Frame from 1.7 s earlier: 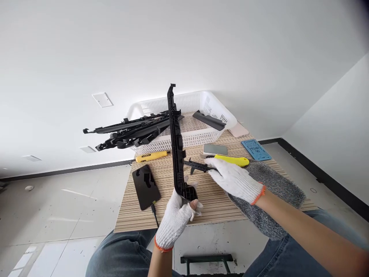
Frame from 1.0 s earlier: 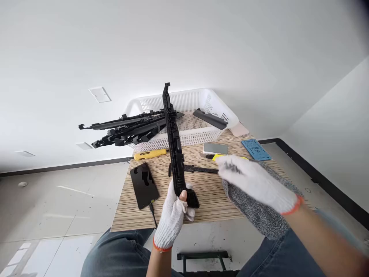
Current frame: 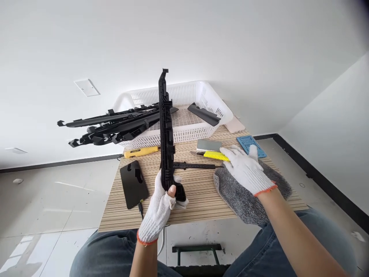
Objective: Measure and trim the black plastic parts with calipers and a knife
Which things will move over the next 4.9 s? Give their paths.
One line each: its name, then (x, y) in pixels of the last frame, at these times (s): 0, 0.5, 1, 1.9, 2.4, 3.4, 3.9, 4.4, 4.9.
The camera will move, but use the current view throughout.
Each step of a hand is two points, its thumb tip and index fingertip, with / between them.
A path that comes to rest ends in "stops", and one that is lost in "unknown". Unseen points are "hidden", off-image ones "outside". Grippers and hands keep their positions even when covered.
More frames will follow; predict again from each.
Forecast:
long black plastic part: (167, 137) (167, 135) (167, 131) (171, 129) stops
bright yellow utility knife: (217, 155) (237, 149) (223, 188) (216, 186) (214, 185) stops
left hand: (176, 183)/(171, 171) (180, 184)/(176, 176) (164, 175)/(176, 177) (164, 175)/(178, 170) (164, 175)/(177, 168) (167, 175)/(182, 173) stops
right hand: (228, 159)/(221, 150) (241, 158)/(234, 150) (225, 206)/(217, 196) (219, 193)/(215, 191) (217, 193)/(215, 192) (216, 193)/(213, 191) stops

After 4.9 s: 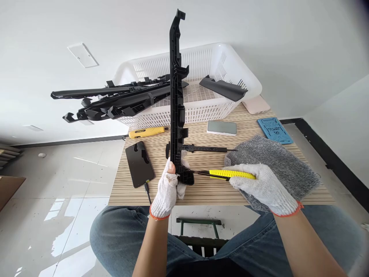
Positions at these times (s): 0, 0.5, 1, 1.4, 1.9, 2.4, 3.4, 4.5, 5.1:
long black plastic part: (176, 103) (176, 103) (178, 103) (178, 103) (178, 103) (178, 106) (173, 110) (180, 109) (181, 119)
bright yellow utility knife: (229, 174) (230, 173) (230, 174) (230, 174) (230, 175) (229, 175) (237, 170) (227, 179) (243, 168)
right hand: (225, 177)/(221, 176) (226, 178)/(222, 175) (225, 178)/(221, 174) (226, 178)/(221, 174) (225, 178)/(221, 175) (225, 179)/(221, 174) (228, 178)/(222, 174) (225, 181)/(220, 176) (253, 180)/(246, 166)

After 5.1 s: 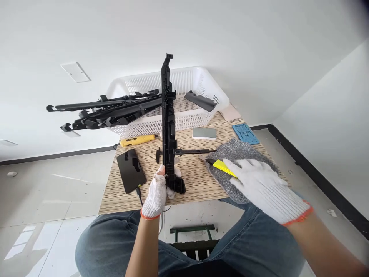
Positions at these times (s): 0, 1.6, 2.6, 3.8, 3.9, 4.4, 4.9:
bright yellow utility knife: (224, 167) hidden hidden (213, 176) (210, 183) (211, 175) (212, 174)
right hand: (232, 175)/(226, 165) (214, 161)/(217, 162) unknown

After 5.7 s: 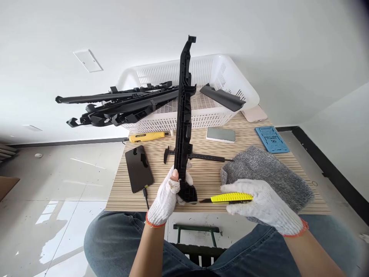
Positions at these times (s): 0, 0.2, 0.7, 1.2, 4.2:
long black plastic part: (184, 122) (184, 121) (184, 118) (179, 115) (187, 114)
bright yellow utility knife: (229, 198) (236, 193) (240, 194) (237, 195) (229, 191)
left hand: (178, 167)/(190, 166) (178, 168)/(191, 167) (178, 167)/(190, 166) (180, 169)/(187, 175) (183, 168)/(186, 180)
right hand: (224, 202)/(218, 188) (229, 197)/(223, 185) (235, 199)/(228, 189) (231, 198)/(226, 187) (238, 189)/(234, 180)

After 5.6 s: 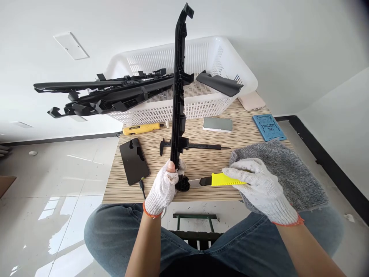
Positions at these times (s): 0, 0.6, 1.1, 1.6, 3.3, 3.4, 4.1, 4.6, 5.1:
long black plastic part: (179, 103) (183, 102) (178, 105) (174, 112) (170, 111) (170, 111) (168, 117) (161, 126) (177, 130)
bright yellow utility knife: (225, 180) (224, 180) (229, 172) (237, 161) (228, 183) stops
left hand: (177, 158)/(182, 171) (180, 159)/(185, 170) (177, 160)/(183, 172) (174, 158)/(187, 163) (172, 156)/(184, 159) (172, 157)/(185, 159) (169, 156)/(187, 166) (180, 164)/(189, 168) (187, 171)/(195, 173)
right hand: (231, 176)/(219, 171) (234, 175)/(229, 173) (237, 171)/(226, 164) (231, 166)/(230, 158) (222, 187)/(217, 179) (222, 188)/(216, 179) (226, 185)/(218, 177) stops

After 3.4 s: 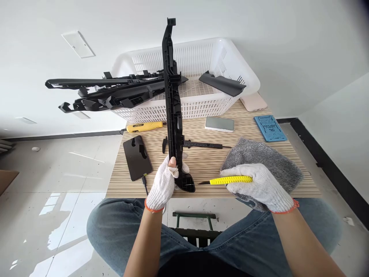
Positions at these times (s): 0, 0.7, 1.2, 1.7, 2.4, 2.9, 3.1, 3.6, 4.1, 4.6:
long black plastic part: (174, 109) (172, 115) (164, 123) (181, 128) (174, 133) (177, 131) stops
left hand: (175, 153)/(187, 156) (172, 152)/(189, 164) (183, 160)/(191, 165) (190, 167)/(197, 170) (173, 155)/(196, 175) (176, 157)/(195, 172) stops

